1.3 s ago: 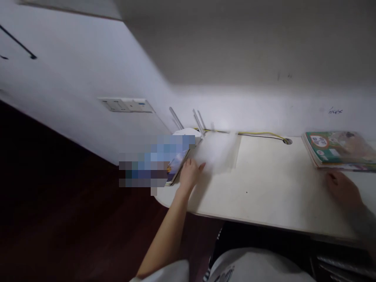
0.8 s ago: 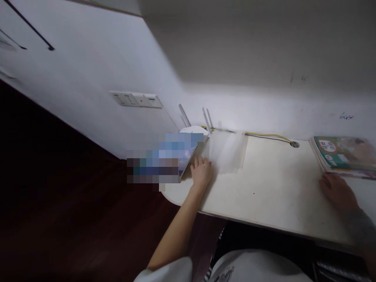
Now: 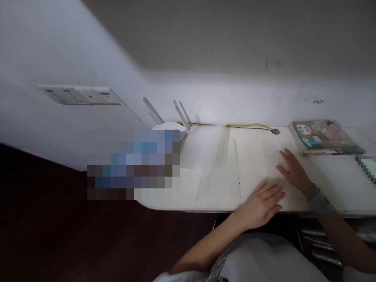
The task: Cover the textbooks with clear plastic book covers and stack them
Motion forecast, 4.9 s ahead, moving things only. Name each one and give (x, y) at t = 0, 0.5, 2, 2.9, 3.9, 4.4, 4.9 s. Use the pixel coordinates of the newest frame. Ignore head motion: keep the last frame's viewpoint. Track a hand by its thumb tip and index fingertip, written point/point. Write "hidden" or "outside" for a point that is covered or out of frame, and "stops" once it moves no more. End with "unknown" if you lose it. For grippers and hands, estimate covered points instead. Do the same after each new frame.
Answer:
blue physics textbook: (140, 161) (136, 163) (232, 171) (244, 177) (242, 177) (244, 177) (244, 174)
left hand: (280, 211)/(286, 196) (167, 161)/(151, 154) (212, 174)/(211, 166) (225, 183)/(221, 171) (214, 177)/(208, 172) (232, 197)/(232, 184) (214, 197)/(208, 176)
right hand: (277, 167)/(279, 153) (284, 189)/(281, 176) (265, 192)/(263, 178) (263, 185)/(264, 169) (260, 190)/(255, 181) (248, 209)/(246, 193) (255, 199)/(254, 205)

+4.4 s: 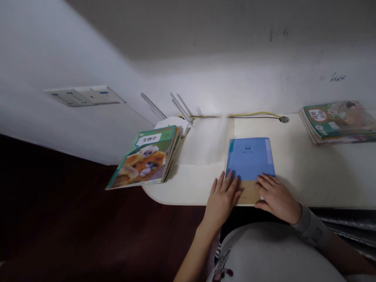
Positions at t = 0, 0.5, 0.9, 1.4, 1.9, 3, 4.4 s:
blue physics textbook: (251, 170) (251, 168) (261, 165) (258, 167) (258, 165) (267, 166) (263, 168)
clear plastic book cover: (247, 170) (247, 170) (247, 170) (247, 170) (247, 170) (280, 164) (261, 159)
left hand: (239, 191)/(239, 178) (219, 194)/(213, 172) (294, 189)/(295, 163) (289, 187)/(293, 174) (293, 183)/(295, 171) (307, 196)/(308, 192) (293, 163)/(294, 148)
right hand: (256, 203)/(254, 186) (263, 194)/(262, 200) (292, 191)/(285, 181) (300, 197)/(299, 180) (303, 194)/(305, 176) (311, 188)/(316, 171) (311, 186)/(312, 171)

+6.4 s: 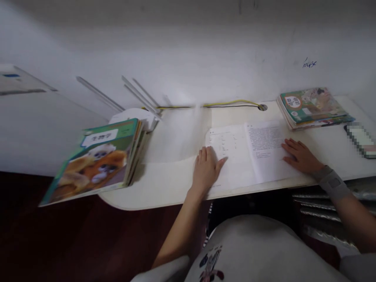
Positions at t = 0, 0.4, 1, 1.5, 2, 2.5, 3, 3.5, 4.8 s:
clear plastic book cover: (248, 157) (247, 157) (249, 156) (250, 157) (250, 155) (251, 155) (253, 157) (254, 159) (242, 162)
left hand: (225, 160)/(211, 147) (216, 160)/(205, 147) (215, 161)/(205, 148) (217, 161)/(207, 147) (217, 162)/(209, 147) (217, 162)/(208, 148) (217, 162)/(208, 148) (217, 162)/(208, 149) (287, 160)/(280, 134)
right hand: (284, 158)/(281, 146) (267, 165)/(266, 150) (269, 165)/(270, 150) (266, 165)/(267, 151) (266, 167)/(267, 151) (267, 168)/(269, 152) (268, 167)/(270, 152) (271, 168)/(271, 153) (279, 150)/(270, 142)

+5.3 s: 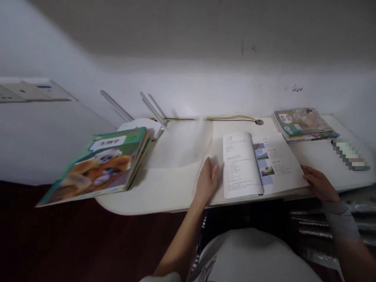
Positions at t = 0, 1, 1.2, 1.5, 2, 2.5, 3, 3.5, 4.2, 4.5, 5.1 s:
blue physics textbook: (258, 165) (256, 165) (258, 161) (266, 160) (266, 161) (259, 163) (258, 164) (260, 166) (251, 165) stops
clear plastic book cover: (219, 168) (222, 164) (222, 164) (222, 164) (234, 166) (221, 167) (219, 167) (216, 168) (214, 169) (213, 170) (211, 170)
left hand: (217, 167)/(210, 157) (237, 165)/(241, 167) (246, 161)/(249, 163) (260, 150)/(268, 162) (239, 168)/(231, 157) (229, 169)/(220, 158) (228, 171)/(220, 159) (229, 171)/(221, 158) (227, 171)/(222, 159) (228, 172)/(227, 163) (226, 187)/(229, 174)
right hand: (303, 176)/(296, 166) (269, 188)/(256, 175) (264, 192)/(261, 173) (257, 213)/(251, 197) (250, 175)/(246, 162) (232, 178)/(230, 168) (238, 148)/(239, 136) (236, 146)/(237, 137) (238, 193)/(235, 187) (239, 208)/(229, 193) (240, 207)/(230, 193)

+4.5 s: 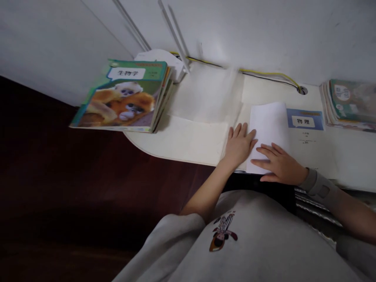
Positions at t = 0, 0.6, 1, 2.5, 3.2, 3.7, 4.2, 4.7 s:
blue physics textbook: (288, 139) (289, 140) (288, 140) (285, 144) (284, 144) (282, 145) stops
clear plastic book cover: (244, 135) (244, 135) (245, 134) (252, 136) (252, 136) (251, 139) (262, 140) (263, 140)
left hand: (255, 141)/(255, 131) (251, 156)/(255, 144) (249, 161)/(255, 146) (245, 148)/(249, 129) (247, 153)/(247, 132) (250, 154)/(249, 133) (282, 177)/(279, 146) (278, 177)/(277, 149)
right hand: (261, 179)/(252, 162) (263, 179)/(254, 163) (262, 184)/(251, 162) (273, 141)/(274, 125) (274, 136)/(271, 124) (271, 146)/(267, 130) (279, 135)/(278, 121) (274, 137)/(273, 125)

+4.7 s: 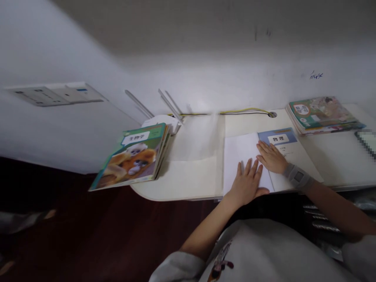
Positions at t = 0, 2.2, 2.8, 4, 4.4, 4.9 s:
blue physics textbook: (264, 162) (273, 149) (278, 152) hidden (277, 154) (277, 154)
clear plastic book cover: (242, 163) (281, 153) (292, 152) (300, 156) stops
left hand: (269, 192)/(262, 166) (282, 156)/(272, 134) (310, 180)/(303, 150) unknown

